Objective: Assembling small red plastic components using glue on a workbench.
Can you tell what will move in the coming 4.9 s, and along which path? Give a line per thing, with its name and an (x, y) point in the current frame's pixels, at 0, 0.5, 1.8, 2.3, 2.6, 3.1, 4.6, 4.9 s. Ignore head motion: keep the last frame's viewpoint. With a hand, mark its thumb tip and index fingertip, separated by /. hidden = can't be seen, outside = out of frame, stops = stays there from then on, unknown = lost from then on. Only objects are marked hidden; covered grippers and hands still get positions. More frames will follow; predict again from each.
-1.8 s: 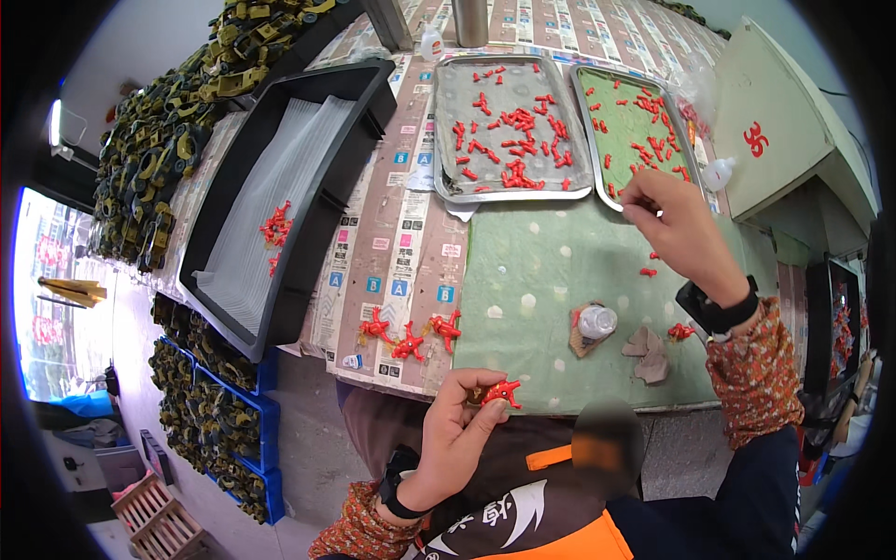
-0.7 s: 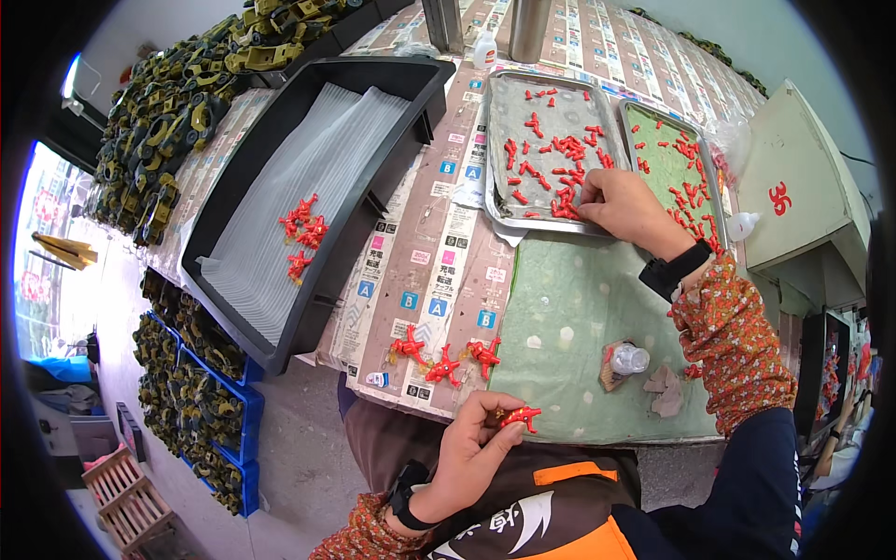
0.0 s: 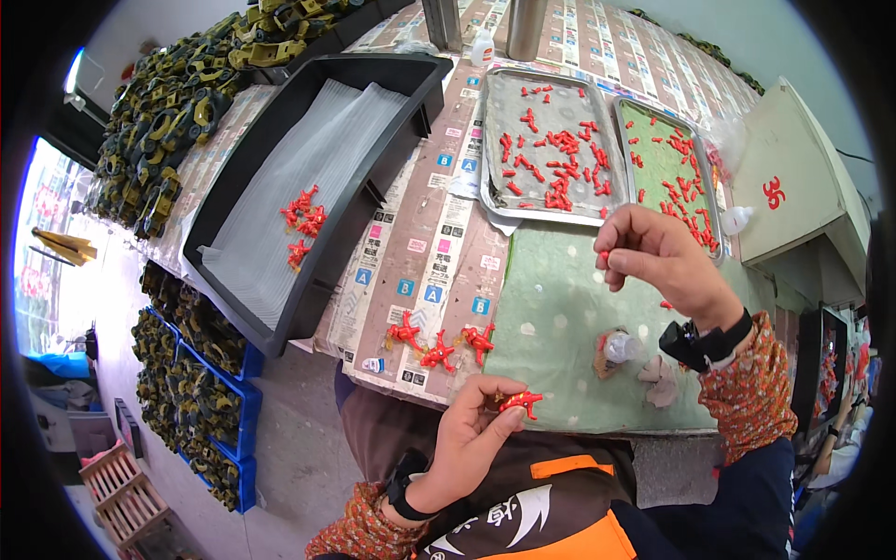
red toy figure with gold trim: (521, 402) (549, 409) (567, 426) (563, 422) (563, 423) (560, 422) (563, 441) (564, 442)
small red plastic limb: (603, 258) (634, 351) (649, 353) (639, 346) (638, 346) (643, 352) hidden hidden
left hand: (518, 412)/(516, 389) (547, 416)/(547, 393) (564, 430)/(574, 408) (563, 428)/(572, 406) (562, 428)/(573, 408) (559, 423)/(569, 401) (558, 442)/(567, 423) (559, 442)/(567, 427)
right hand: (611, 256)/(605, 246) (641, 358)/(638, 345) (661, 356)/(662, 348) (652, 351)/(652, 341) (653, 351)/(650, 340) (657, 359)/(655, 346) (596, 448)/(591, 428) (592, 455)/(586, 428)

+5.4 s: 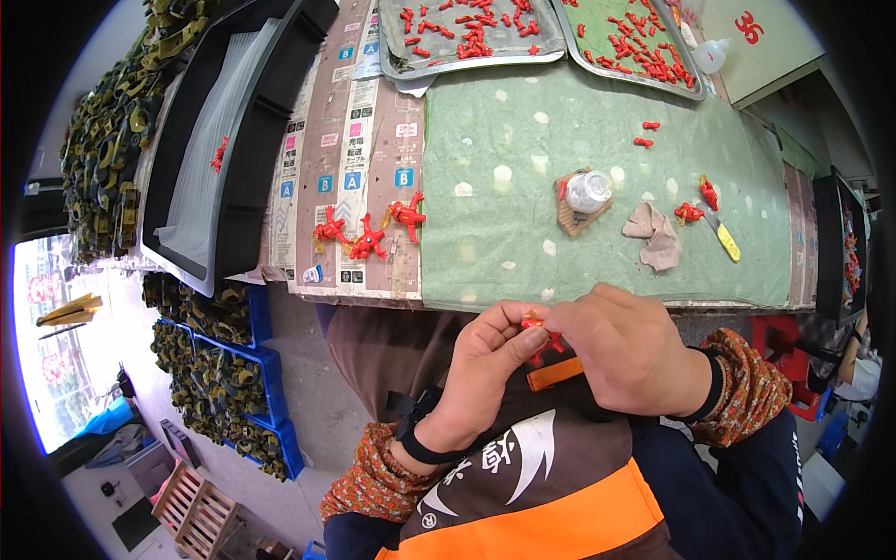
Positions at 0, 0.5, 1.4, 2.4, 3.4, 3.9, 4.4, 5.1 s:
red toy figure with gold trim: (539, 330) (538, 333) (526, 317) (522, 319) (520, 326) stops
small red plastic limb: hidden (556, 326) (551, 306) (546, 317) stops
left hand: (538, 332)/(547, 316) (535, 325)/(539, 298) (529, 332)/(524, 297) (519, 327)/(523, 315) (526, 335)/(526, 315) (526, 336)/(526, 317) unknown
right hand: (579, 347)/(553, 313) (572, 332)/(559, 310) (562, 314)/(554, 294) (554, 324)/(554, 307) (551, 329)/(555, 314) stops

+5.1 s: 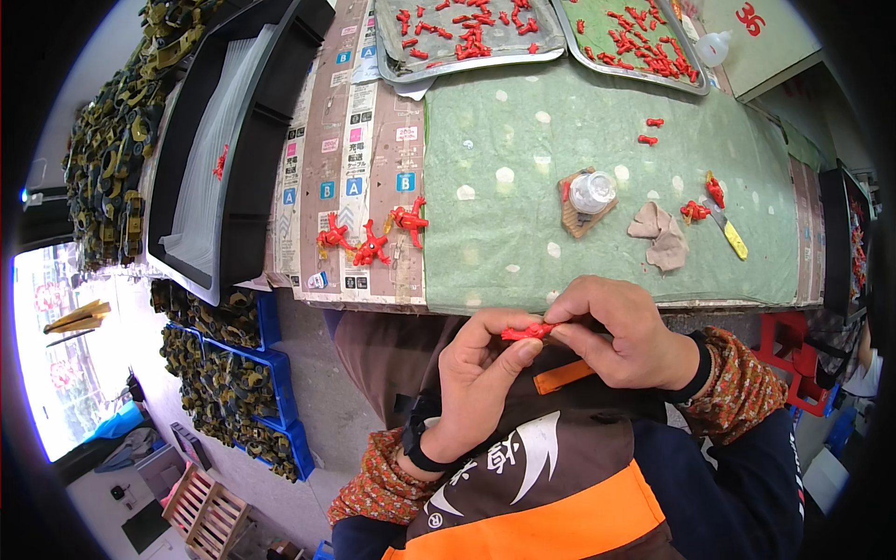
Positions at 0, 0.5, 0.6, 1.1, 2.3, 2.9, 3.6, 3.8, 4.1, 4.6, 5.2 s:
red toy figure with gold trim: (525, 332) (533, 338) (531, 338) (533, 342) (479, 284) (400, 236) stops
red toy figure with gold trim: (714, 190) (714, 190) (714, 190) (714, 190) (714, 190) (715, 187) (604, 322) (574, 313) (537, 302) (502, 287) (512, 288)
small red plastic limb: hidden hidden hidden hidden hidden hidden hidden hidden hidden (581, 29) (629, 138)
left hand: (534, 343)/(532, 320) (520, 347)/(522, 335) (518, 348)/(525, 339) (523, 352)/(531, 352) (468, 297)/(470, 289) (386, 265)/(384, 232) (604, 338)/(618, 276) (573, 337)/(578, 293) (540, 319)/(539, 293) (507, 305)/(507, 278) (519, 304)/(520, 275)
right hand: (557, 333)/(559, 318) (559, 341)/(553, 314) (558, 342)/(554, 318) (555, 344)/(560, 329) (573, 308)/(570, 287) (726, 199)/(732, 188) (637, 338)/(619, 308) (619, 338)/(590, 312) (624, 58)/(628, 55) (595, 56)/(599, 56) (642, 134)/(631, 132)

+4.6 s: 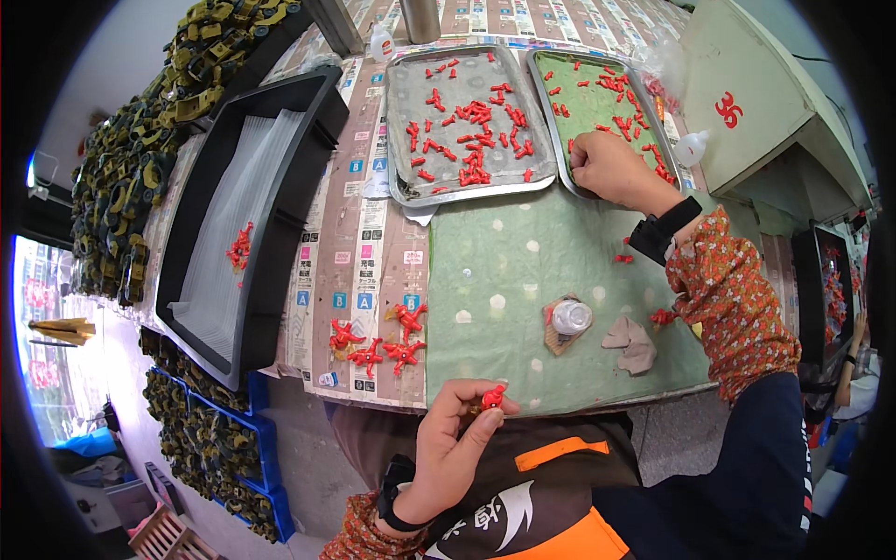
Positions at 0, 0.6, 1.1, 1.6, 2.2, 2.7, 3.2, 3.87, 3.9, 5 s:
red toy figure with gold trim: (493, 399) (501, 402) (511, 411) (506, 412) (506, 414) (505, 415) (513, 430) (520, 441) (520, 441) (527, 446)
small red plastic limb: (571, 144) (604, 275) (596, 315) (589, 313) (593, 314) (578, 368) (522, 431) (523, 439) stops
left hand: (497, 412)/(497, 388) (506, 411)/(508, 387) (515, 419)/(517, 393) (514, 420)/(511, 396) (512, 422)/(509, 399) (507, 422)/(501, 402) (509, 438)/(495, 420) (511, 441)/(509, 432) (510, 440)/(511, 432) (509, 442)/(511, 440)
right hand: (582, 171)/(585, 171) (614, 273)/(607, 268) (605, 322)/(606, 313) (605, 316)/(606, 310) (610, 316)/(611, 312) (596, 365)/(595, 359) (535, 432)/(536, 421) (531, 442)/(536, 433) (531, 443)/(536, 434) (537, 443)/(541, 439)

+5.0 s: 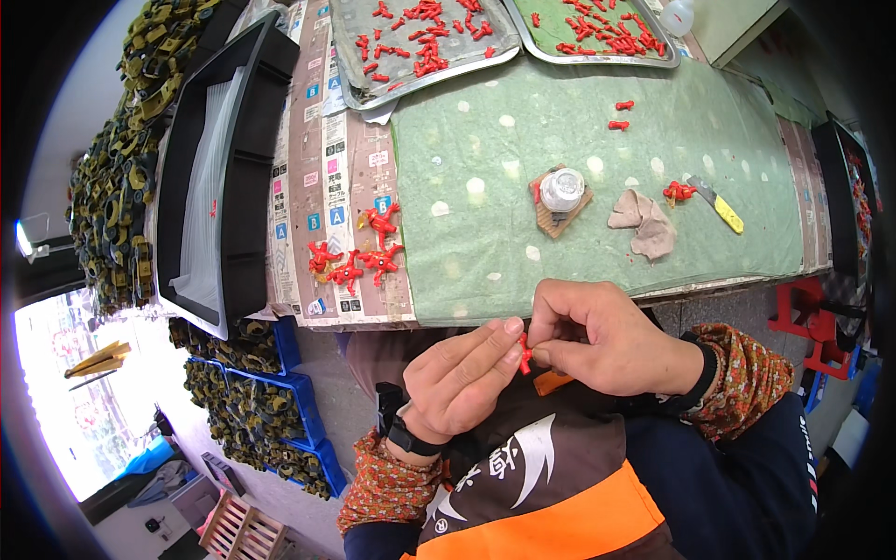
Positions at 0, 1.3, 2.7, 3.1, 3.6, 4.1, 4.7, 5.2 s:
red toy figure with gold trim: (524, 353) (516, 341) (513, 326) (521, 327) (492, 308) (463, 310) (462, 303) (459, 302)
small red plastic limb: (529, 353) hidden (525, 315) (534, 314) hidden hidden hidden hidden
left hand: (511, 352)/(511, 349) (514, 343)/(503, 343) (506, 334)/(502, 328) (515, 335)/(512, 328) (487, 318)/(489, 292) (466, 316)/(457, 292) (460, 310)/(461, 284) (458, 306)/(463, 286)
right hand: (543, 350)/(548, 345) (539, 347)/(546, 338) (541, 321)/(541, 307) (548, 324)/(546, 311) (581, 165)/(577, 153) (502, 27)/(499, 26) (460, 38)/(453, 34) (459, 51)/(445, 45)

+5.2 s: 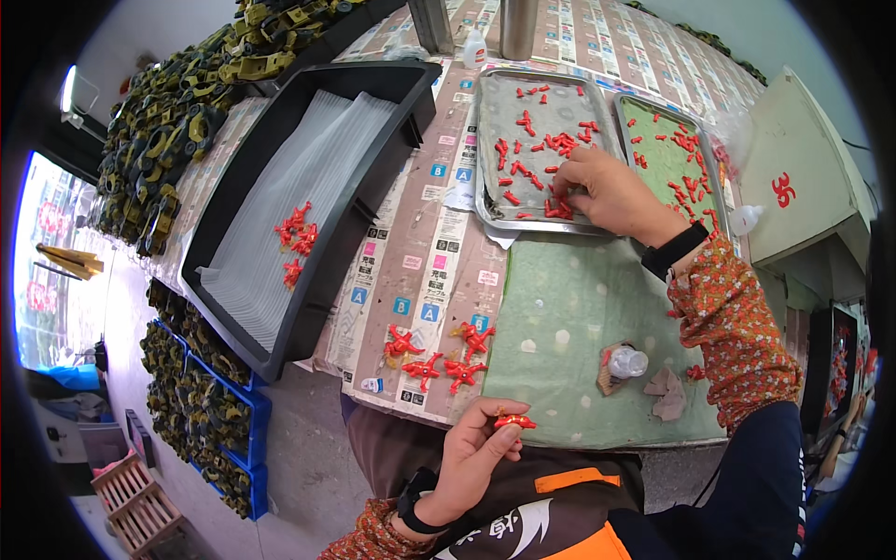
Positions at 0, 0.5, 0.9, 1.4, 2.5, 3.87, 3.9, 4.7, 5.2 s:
red toy figure with gold trim: (514, 421) (512, 420) (521, 423) (562, 438) (560, 443) (552, 448) (552, 448) (562, 463) (561, 463)
small red plastic limb: hidden hidden (620, 306) (585, 438) (646, 364) (596, 445) (591, 450) (580, 461) (579, 463)
left hand: (515, 426)/(519, 408) (513, 423)/(518, 406) (522, 427)/(529, 410) (571, 445)/(572, 429) (560, 449)/(569, 429) (546, 451)/(559, 430) (545, 451)/(559, 431) (557, 465)/(566, 450) (559, 462)/(565, 451)
right hand: (576, 197)/(569, 187) (589, 211)/(595, 200) (626, 318)/(629, 304) (599, 438)/(597, 429) (657, 370)/(662, 361) (610, 445)/(613, 437) (605, 449)/(608, 441) (593, 464)/(599, 455) (591, 466)/(597, 461)

